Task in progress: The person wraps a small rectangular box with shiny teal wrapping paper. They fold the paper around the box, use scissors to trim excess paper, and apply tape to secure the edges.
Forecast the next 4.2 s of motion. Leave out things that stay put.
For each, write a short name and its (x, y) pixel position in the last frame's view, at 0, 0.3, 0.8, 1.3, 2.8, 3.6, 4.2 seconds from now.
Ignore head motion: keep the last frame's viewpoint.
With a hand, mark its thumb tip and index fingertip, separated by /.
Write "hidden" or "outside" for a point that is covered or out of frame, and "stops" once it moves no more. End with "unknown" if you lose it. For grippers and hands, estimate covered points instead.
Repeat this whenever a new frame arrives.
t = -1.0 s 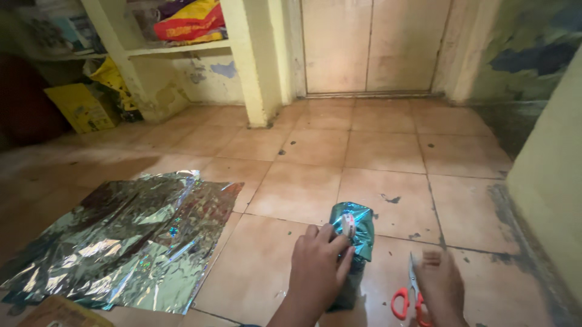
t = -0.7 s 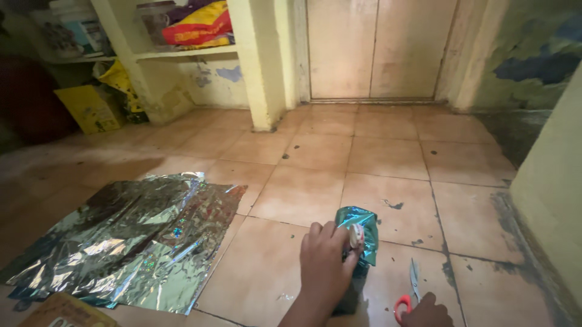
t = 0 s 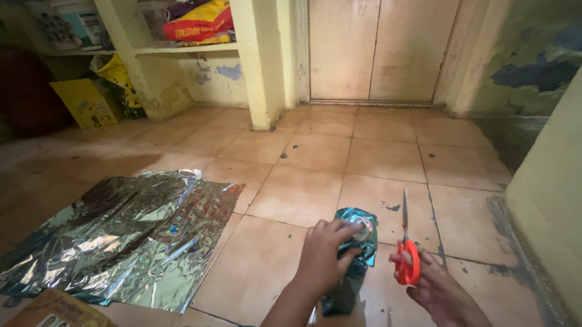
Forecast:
orange-handled scissors: (406, 247) (402, 252) (440, 279) (427, 267) (419, 252) stops
small clear tape roll: (361, 228) (360, 222) (356, 214) (358, 214) (365, 219) (365, 217) (364, 214)
left hand: (359, 253)/(362, 228) (359, 254)/(361, 223) (361, 257)/(355, 210) (362, 259)/(357, 207) (367, 262)/(366, 216) (366, 262)/(362, 211) (367, 260)/(362, 210)
right hand: (416, 256)/(404, 249) (410, 259)/(402, 254) (441, 307)/(443, 275) (424, 291)/(419, 257) (424, 264)/(419, 250) (419, 269)/(417, 252) (422, 263)/(422, 249)

